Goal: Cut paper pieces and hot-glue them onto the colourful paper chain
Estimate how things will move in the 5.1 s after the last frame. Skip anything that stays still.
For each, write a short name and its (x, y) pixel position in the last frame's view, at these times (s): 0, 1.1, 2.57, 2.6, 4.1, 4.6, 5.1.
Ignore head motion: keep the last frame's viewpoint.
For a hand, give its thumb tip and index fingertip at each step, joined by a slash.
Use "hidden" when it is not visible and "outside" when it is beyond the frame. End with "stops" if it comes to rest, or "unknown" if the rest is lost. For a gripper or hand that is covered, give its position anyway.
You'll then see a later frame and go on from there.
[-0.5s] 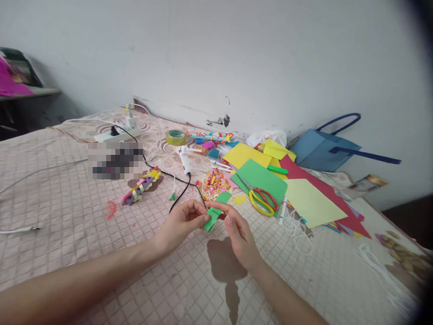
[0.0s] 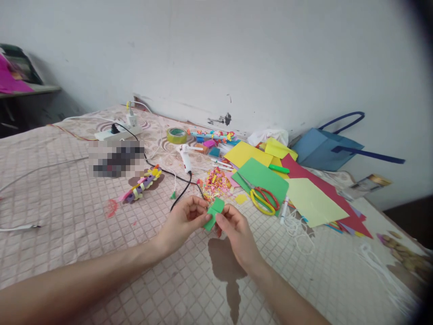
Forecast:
green paper strip: (214, 214) (219, 212) (224, 210) (224, 211) (196, 204) (194, 195) (182, 184)
left hand: (213, 216)/(207, 208) (219, 221)/(216, 231) (219, 223)/(222, 234) (219, 223)/(222, 232) (212, 213)/(207, 207) (209, 203)/(206, 202) (196, 187)/(195, 187)
right hand: (218, 213)/(218, 222) (223, 210)/(223, 219) (224, 210)/(228, 218) (223, 211)/(227, 219) (219, 223)/(224, 230) (258, 198)/(266, 197) (256, 202)/(243, 197)

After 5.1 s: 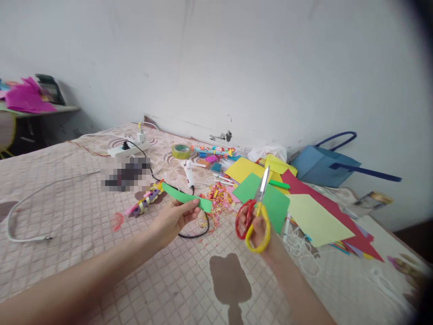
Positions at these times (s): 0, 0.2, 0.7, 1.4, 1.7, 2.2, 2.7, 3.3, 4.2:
green paper strip: (187, 199) (184, 193) (180, 191) (180, 191) (181, 192) (180, 192) (180, 192) (186, 201) (191, 202)
red and yellow scissors: (256, 213) (229, 245) (212, 257) (210, 257) (211, 255) (210, 256) (210, 257) (213, 253) (216, 254)
left hand: (200, 202)/(198, 202) (193, 196)/(192, 195) (188, 192)/(187, 191) (187, 193)/(187, 192) (188, 194)/(188, 193) (188, 194)/(189, 192) (188, 194)/(188, 192) (194, 203)/(195, 204) (196, 205)/(196, 206)
right hand: (256, 218)/(244, 213) (241, 250)/(212, 246) (227, 249)/(194, 269) (225, 250)/(193, 275) (226, 249)/(195, 274) unknown

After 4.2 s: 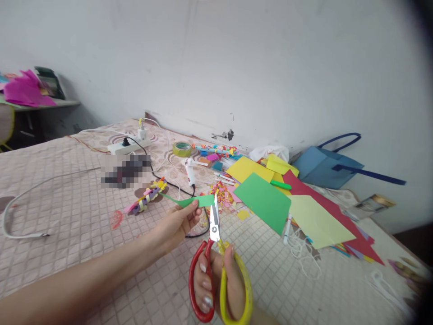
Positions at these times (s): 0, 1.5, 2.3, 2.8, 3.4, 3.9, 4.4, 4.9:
green paper strip: (192, 201) (215, 231) (216, 239) (219, 238) (219, 236) (215, 239) (216, 235) (219, 239)
red and yellow scissors: (218, 255) (242, 230) (239, 232) (243, 229) (247, 225) (275, 207) (268, 214) (268, 214)
left hand: (197, 204)/(198, 205) (222, 242)/(212, 242) (217, 249)/(208, 248) (220, 250)/(210, 248) (216, 245)/(210, 244) (217, 242)/(209, 241) (218, 237)/(210, 239) (216, 242)/(219, 240)
right hand: (231, 244)/(206, 269) (221, 233)/(227, 234) (216, 237)/(224, 235) (222, 231)/(229, 231) (228, 226)/(234, 228) (266, 204)/(272, 205) (247, 210)/(246, 212) (223, 229)/(224, 236)

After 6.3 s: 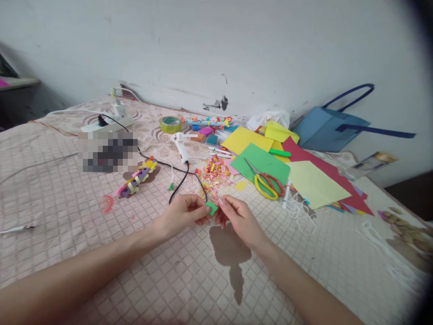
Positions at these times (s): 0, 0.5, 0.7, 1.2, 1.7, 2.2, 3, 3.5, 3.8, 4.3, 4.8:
green paper strip: (212, 209) (210, 210) (211, 211) (212, 211) (211, 211) (213, 208) (212, 210) (212, 217) (211, 207) (209, 205) (210, 200)
red and yellow scissors: (265, 182) (265, 182) (265, 182) (265, 182) (265, 182) (265, 182) (265, 182) (265, 182) (265, 182) (268, 180) (235, 204)
left hand: (214, 210)/(207, 216) (214, 210)/(206, 216) (214, 210)/(207, 217) (215, 211)/(207, 217) (215, 212)/(209, 218) (214, 207)/(213, 218) (215, 211)/(209, 219) (215, 213)/(208, 219) (213, 204)/(207, 209) (211, 201)/(205, 205) (213, 205)/(204, 206)
right hand: (220, 200)/(217, 213) (215, 206)/(214, 215) (214, 206)/(214, 215) (218, 202)/(216, 213) (215, 208)/(217, 214) (216, 205)/(219, 212) (214, 206)/(219, 215) (212, 210)/(214, 218) (248, 183)/(251, 186) (264, 176)/(273, 175) (213, 206)/(220, 203)

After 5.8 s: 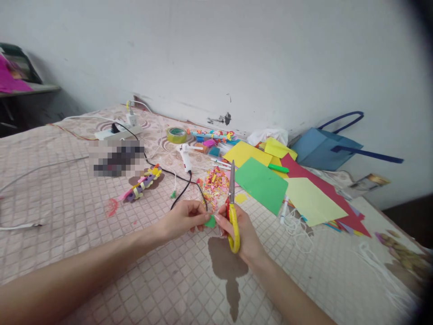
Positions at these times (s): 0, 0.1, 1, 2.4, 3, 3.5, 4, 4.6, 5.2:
green paper strip: (210, 221) (210, 218) (192, 180) (198, 186) (198, 186) (198, 188) (205, 209) (209, 219) (211, 208)
red and yellow scissors: (232, 215) (234, 214) (208, 244) (212, 243) (212, 247) (216, 242) (260, 195) stops
left hand: (214, 216)/(205, 222) (212, 213)/(205, 220) (189, 181)/(188, 184) (197, 185)/(194, 191) (198, 186)/(194, 191) (199, 187)/(195, 192) (208, 206)/(201, 210) (211, 217)/(206, 222) (209, 209)/(207, 212)
right hand: (215, 215)/(221, 215) (217, 213)/(221, 216) (217, 226)/(193, 256) (217, 225)/(201, 253) (215, 229)/(201, 258) (219, 227)/(206, 254) (257, 197)/(262, 191) (209, 220)/(210, 224) (241, 201)/(239, 198)

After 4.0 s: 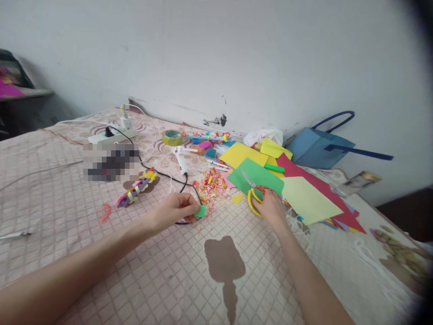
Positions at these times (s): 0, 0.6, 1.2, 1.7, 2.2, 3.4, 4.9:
green paper strip: (200, 211) (205, 222) (206, 211) (210, 218) (212, 223) (209, 223) (207, 223)
left hand: (203, 208)/(196, 213) (207, 220)/(202, 225) (204, 212)/(202, 214) (204, 222)/(210, 221) (211, 226)/(208, 225) (211, 218)/(205, 223) (211, 226)/(201, 229)
right hand: (253, 197)/(259, 191) (204, 223)/(206, 226) (237, 202)/(235, 199) (212, 220)/(215, 225) (213, 220)/(214, 225) (212, 218)/(212, 227) (213, 218)/(211, 231)

